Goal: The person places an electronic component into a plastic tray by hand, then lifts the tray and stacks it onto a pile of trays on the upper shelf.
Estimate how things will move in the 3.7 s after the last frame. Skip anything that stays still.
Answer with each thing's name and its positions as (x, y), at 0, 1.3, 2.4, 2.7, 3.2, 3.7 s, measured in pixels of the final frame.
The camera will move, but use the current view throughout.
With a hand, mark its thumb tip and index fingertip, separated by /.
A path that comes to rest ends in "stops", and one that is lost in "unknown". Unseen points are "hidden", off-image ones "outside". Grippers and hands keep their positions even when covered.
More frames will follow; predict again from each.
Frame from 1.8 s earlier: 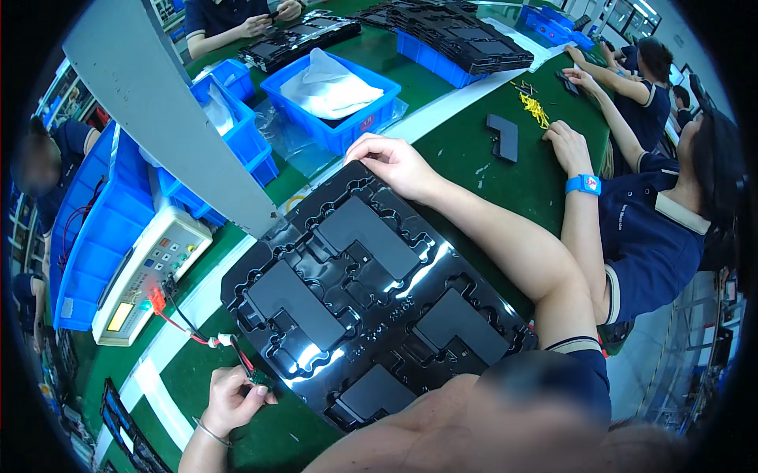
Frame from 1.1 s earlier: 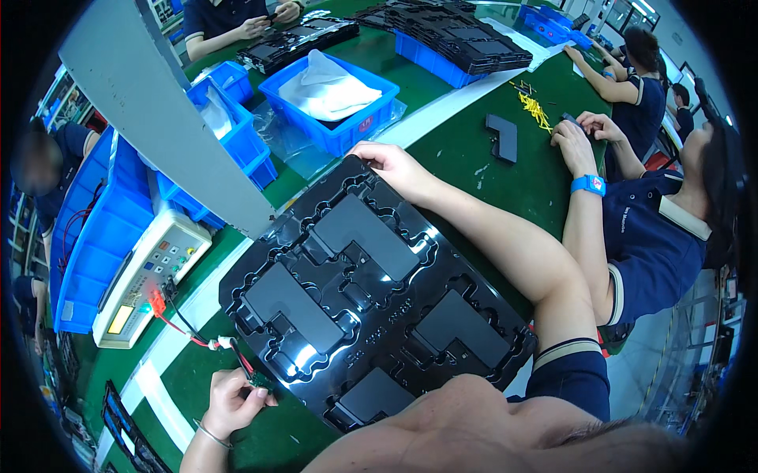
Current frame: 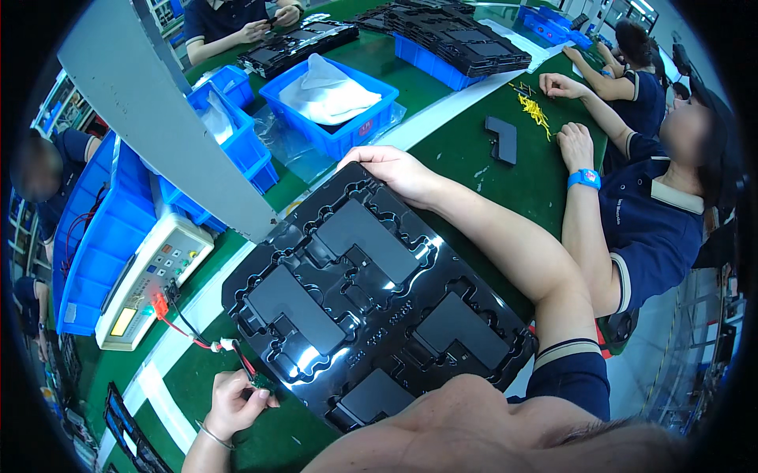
right hand: (352, 168)/(337, 171) (355, 168)/(343, 174) (352, 179)/(346, 176) (351, 178)/(340, 178) (355, 175)/(337, 175) (361, 182)/(339, 177)

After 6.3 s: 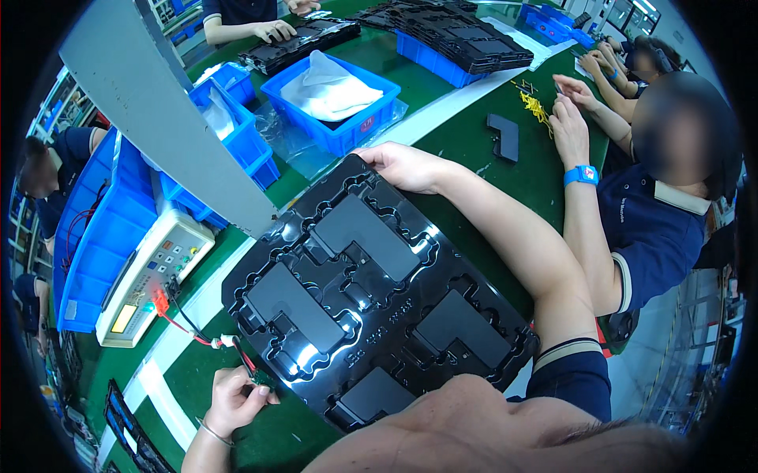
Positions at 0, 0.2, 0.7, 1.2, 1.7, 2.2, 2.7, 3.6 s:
right hand: (357, 187)/(337, 180) (363, 187)/(347, 180) (365, 186)/(355, 180) (370, 187)/(350, 181) (367, 181)/(353, 175) (366, 179)/(352, 178) (370, 181)/(356, 181) (360, 181)/(347, 173)

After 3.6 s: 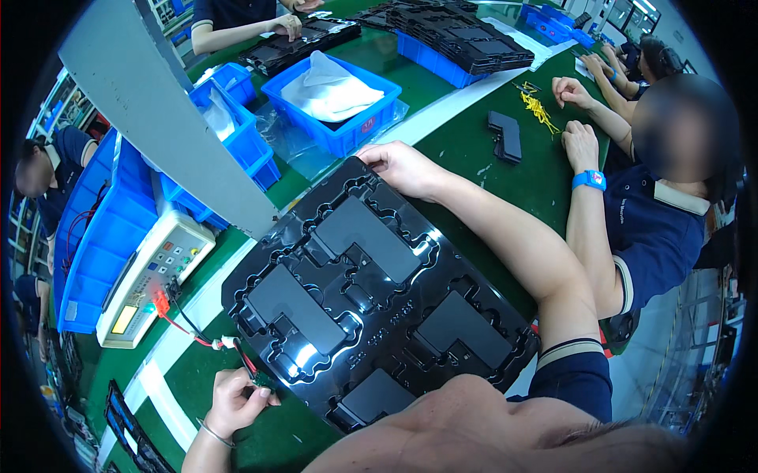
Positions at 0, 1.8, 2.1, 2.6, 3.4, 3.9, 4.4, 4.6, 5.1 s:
right hand: (361, 181)/(347, 174) (363, 187)/(348, 178) (360, 184)/(349, 181) (363, 184)/(350, 180) (368, 189)/(347, 183) (365, 170)/(348, 167) (356, 156)/(353, 171) (355, 162)/(351, 174) (351, 164)/(338, 173)

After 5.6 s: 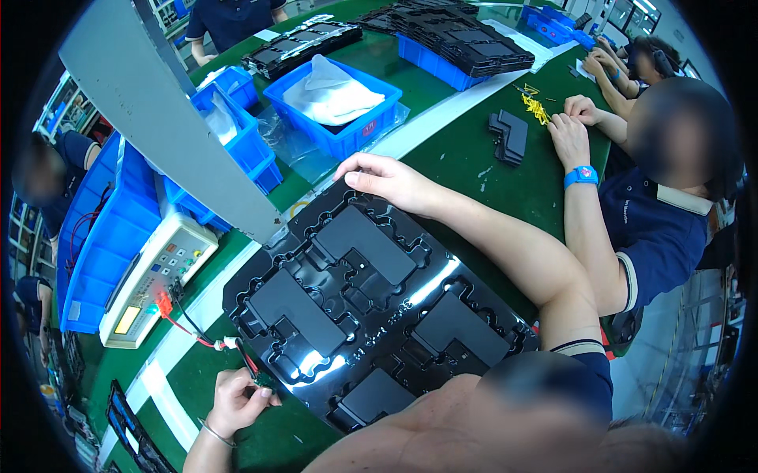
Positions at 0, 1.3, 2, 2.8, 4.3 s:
red and black test leads with connector: (223, 344) (205, 344) stops
left hand: (268, 386)/(262, 396) (299, 457)/(333, 437) outside/(304, 446) (420, 374)/(431, 371) (375, 409)/(397, 412)

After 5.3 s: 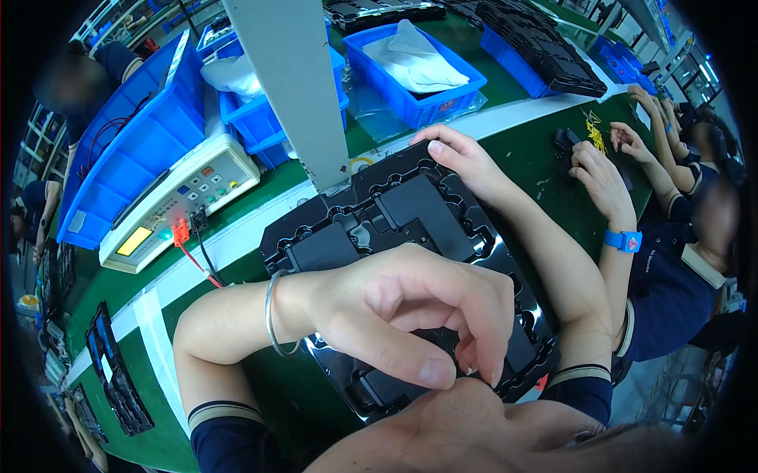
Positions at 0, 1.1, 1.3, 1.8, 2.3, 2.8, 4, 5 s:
left hand: (441, 390)/(492, 378) (446, 397)/(476, 385) (454, 402)/(486, 385) (454, 408)/(502, 378) (458, 399)/(491, 376) (453, 401)/(520, 360) (461, 386)/(499, 365) (451, 366)/(426, 355)

